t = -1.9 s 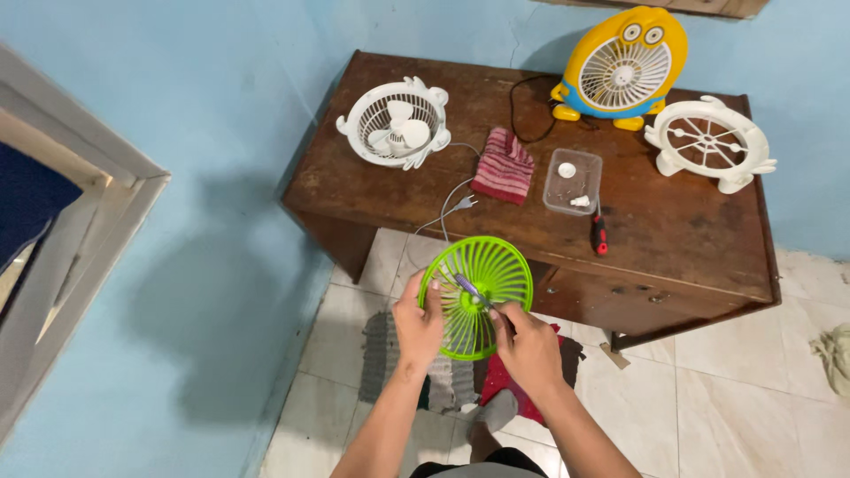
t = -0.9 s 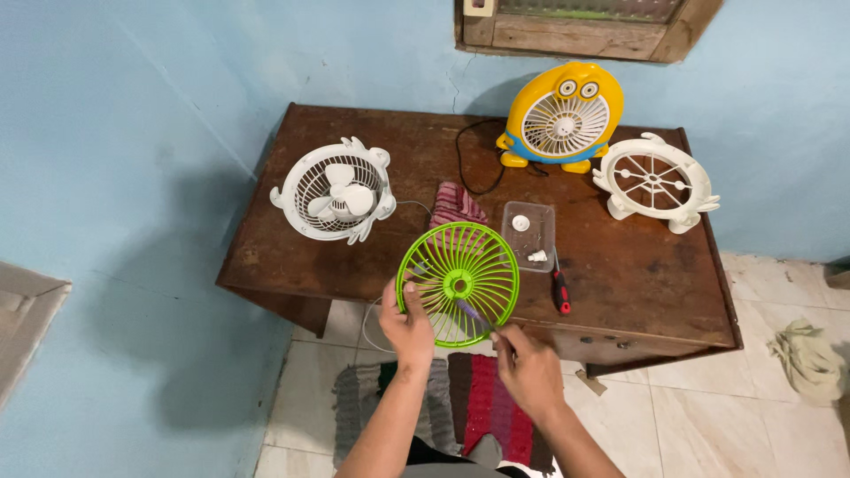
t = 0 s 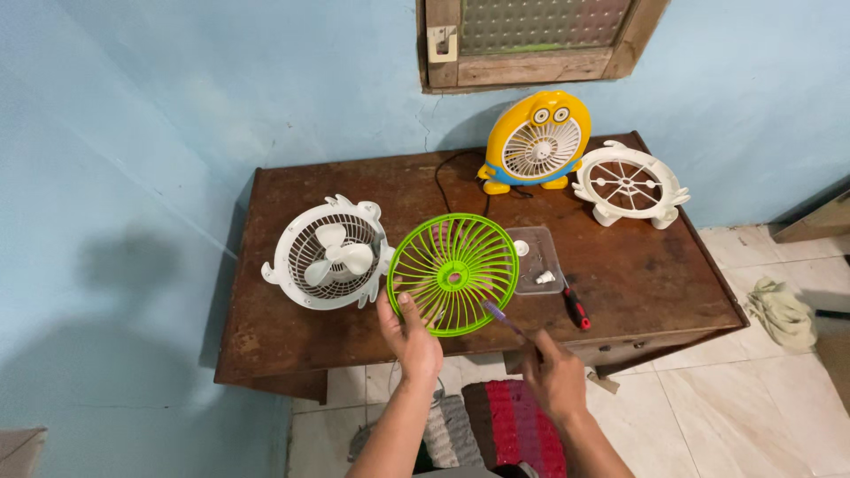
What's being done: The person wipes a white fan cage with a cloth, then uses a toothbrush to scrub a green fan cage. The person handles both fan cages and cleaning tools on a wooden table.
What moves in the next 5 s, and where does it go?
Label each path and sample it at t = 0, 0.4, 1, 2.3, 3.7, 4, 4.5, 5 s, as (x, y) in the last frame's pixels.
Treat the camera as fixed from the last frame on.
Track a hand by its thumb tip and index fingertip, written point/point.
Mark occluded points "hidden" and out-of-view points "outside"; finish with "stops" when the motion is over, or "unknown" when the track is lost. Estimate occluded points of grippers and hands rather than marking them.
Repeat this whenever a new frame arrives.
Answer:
green fan cage: (453, 275) (466, 289) (507, 328) (479, 314) (389, 327) (381, 324) (360, 341) (350, 334)
purple toothbrush: (507, 323) (512, 330) (522, 309) (553, 339) (433, 339) (390, 360) (396, 345) (391, 343)
left hand: (402, 297)/(397, 280) (414, 307)/(412, 291) (458, 326)/(457, 311) (434, 336)/(426, 306) (349, 344)/(351, 323) (340, 334)/(347, 318) (336, 339)/(338, 323) (334, 334)/(336, 319)
right hand: (524, 346)/(529, 345) (525, 350)/(532, 349) (542, 329)/(543, 321) (529, 339)/(526, 323) (438, 354)/(444, 352) (401, 373)/(406, 364) (409, 360)/(415, 355) (410, 360)/(411, 354)

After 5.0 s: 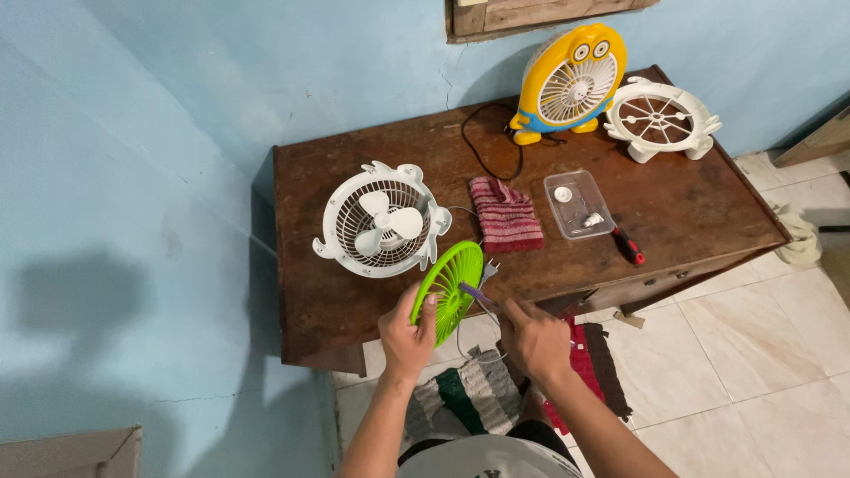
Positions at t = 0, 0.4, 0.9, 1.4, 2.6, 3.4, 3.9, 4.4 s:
green fan cage: (448, 293) (445, 299) (443, 308) (443, 296) (462, 293) (515, 275) (508, 274) (486, 308)
purple toothbrush: (482, 299) (481, 300) (483, 293) (476, 299) (483, 318) (523, 242) (526, 236) (503, 268)
left hand: (433, 296)/(429, 281) (418, 294)/(415, 278) (413, 305)/(411, 290) (414, 301)/(410, 284) (422, 290)/(421, 279) (482, 264)/(479, 253) (478, 251)/(477, 246) (455, 283)/(457, 277)
right hand: (505, 312)/(504, 307) (499, 310)/(496, 298) (497, 311)/(494, 302) (485, 311)/(488, 307) (497, 332)/(499, 323) (539, 257)/(542, 258) (543, 251)/(545, 247) (520, 282)/(525, 281)

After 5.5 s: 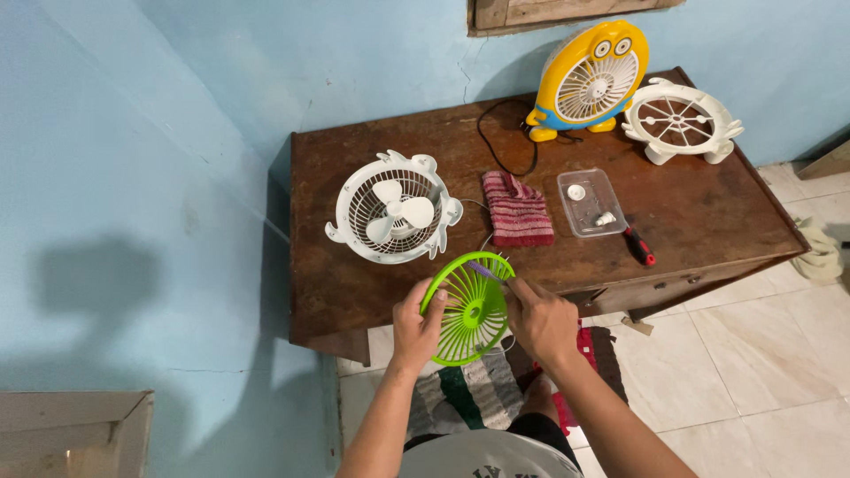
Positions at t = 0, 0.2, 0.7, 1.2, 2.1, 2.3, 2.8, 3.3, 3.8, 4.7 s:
green fan cage: (467, 308) (457, 298) (453, 301) (467, 305) (463, 301) (470, 308) (460, 301) (457, 306) (454, 326) (520, 238)
purple toothbrush: (491, 276) (484, 298) (485, 297) (499, 288) (488, 298) (485, 284) (477, 287) (471, 287) (492, 262) (570, 226)
left hand: (443, 291)/(443, 280) (427, 283)/(429, 273) (435, 288)/(433, 277) (438, 286)/(440, 278) (442, 282)/(440, 272) (454, 286)/(449, 276) (447, 281)/(443, 270) (440, 282)/(439, 273) (460, 295)/(457, 283) (506, 231)/(491, 215)
right hand: (508, 293)/(514, 293) (500, 310)/(505, 305) (503, 311)/(506, 306) (506, 298)/(509, 295) (502, 315)/(504, 311) (501, 303)/(505, 300) (493, 303)/(497, 301) (487, 305)/(493, 304) (485, 279)/(492, 264) (585, 237)/(585, 234)

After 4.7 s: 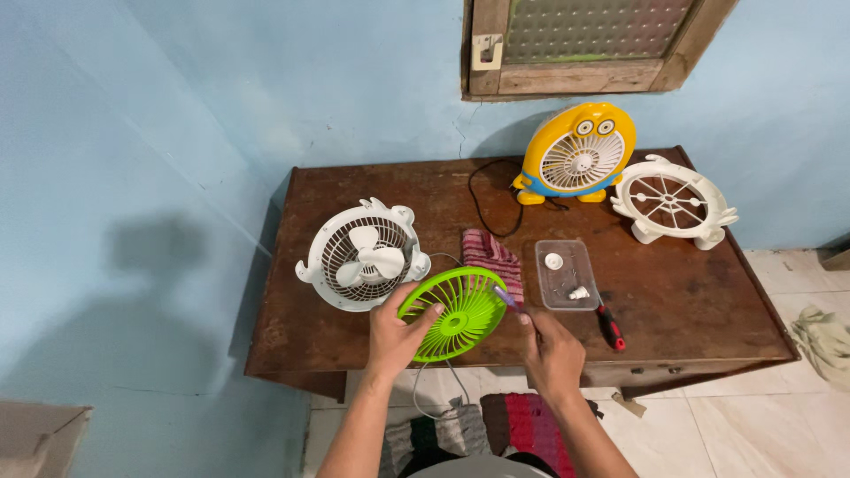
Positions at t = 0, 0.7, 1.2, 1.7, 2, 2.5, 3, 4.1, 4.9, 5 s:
green fan cage: (453, 315) (496, 329) (545, 339) (564, 349) (555, 343) (560, 313) (537, 284) (503, 282) (526, 315) (531, 315)
purple toothbrush: (513, 305) (543, 320) (585, 314) (593, 322) (575, 328) (570, 315) (535, 318) (530, 291) (556, 296) (551, 308)
left hand: (439, 306)/(428, 288) (482, 316)/(467, 300) (533, 322)/(520, 303) (548, 325)/(534, 305) (531, 317)/(523, 303) (521, 308)/(519, 297) (490, 294)/(491, 283) (454, 291)/(457, 281) (478, 307)/(481, 298) (484, 308)/(485, 301)
right hand: (524, 319)/(527, 316) (557, 333)/(559, 329) (600, 330)/(603, 324) (608, 333)/(609, 327) (587, 340)/(588, 336) (581, 336)/(583, 332) (550, 331)/(558, 335) (542, 302)/(546, 306) (570, 310)/(575, 310) (564, 323)/(572, 320)

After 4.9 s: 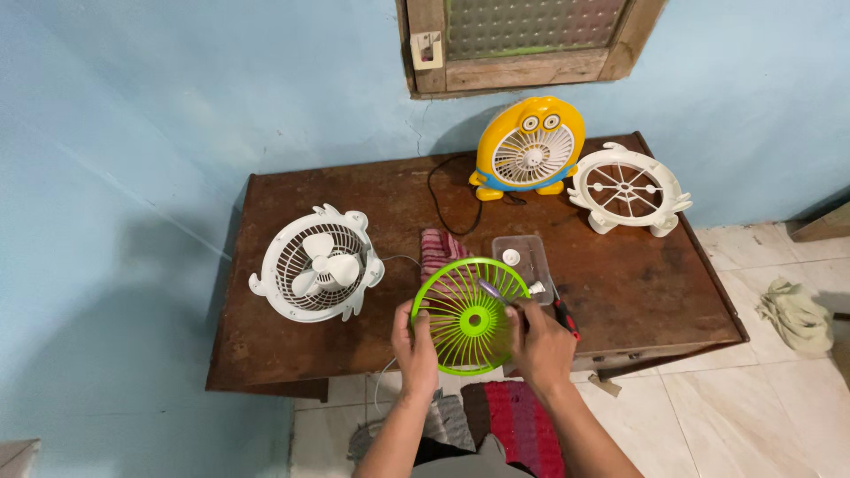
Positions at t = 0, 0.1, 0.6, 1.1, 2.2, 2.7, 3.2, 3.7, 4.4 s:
green fan cage: (470, 316) (475, 315) (480, 326) (487, 319) (489, 325) (437, 310) (391, 286) (392, 288) (383, 296)
purple toothbrush: (498, 296) (493, 309) (501, 319) (512, 315) (516, 301) (470, 287) (423, 295) (421, 278) (412, 293)
left hand: (421, 311)/(425, 301) (427, 312)/(430, 304) (441, 320)/(440, 314) (449, 310)/(447, 304) (449, 309)/(453, 307) (400, 294)/(406, 291) (349, 278)/(359, 273) (364, 282)/(368, 278) (355, 291)/(358, 285)
right hand: (511, 310)/(516, 310) (506, 323)/(514, 320) (515, 332)/(525, 329) (523, 325)/(532, 323) (526, 316)/(536, 318) (479, 299)/(487, 301) (435, 312)/(441, 308) (432, 300)/(432, 292) (423, 310)/(427, 305)

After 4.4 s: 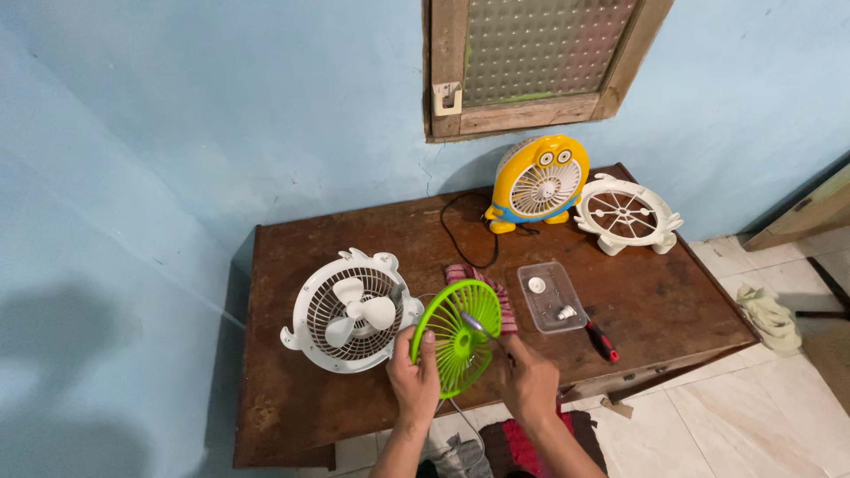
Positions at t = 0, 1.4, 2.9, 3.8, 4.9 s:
green fan cage: (457, 339) (499, 366) (556, 328) (564, 310) (597, 358)
purple toothbrush: (483, 332) (530, 343) (588, 315) (593, 302) (635, 360)
left hand: (430, 336)/(427, 331) (465, 355)/(464, 346) (528, 328)/(519, 325) (533, 312)/(525, 309) (567, 365)/(552, 359)
right hand: (498, 348)/(502, 343) (542, 366)/(549, 370) (602, 330)/(606, 326) (607, 316)/(612, 313) (652, 372)/(662, 376)

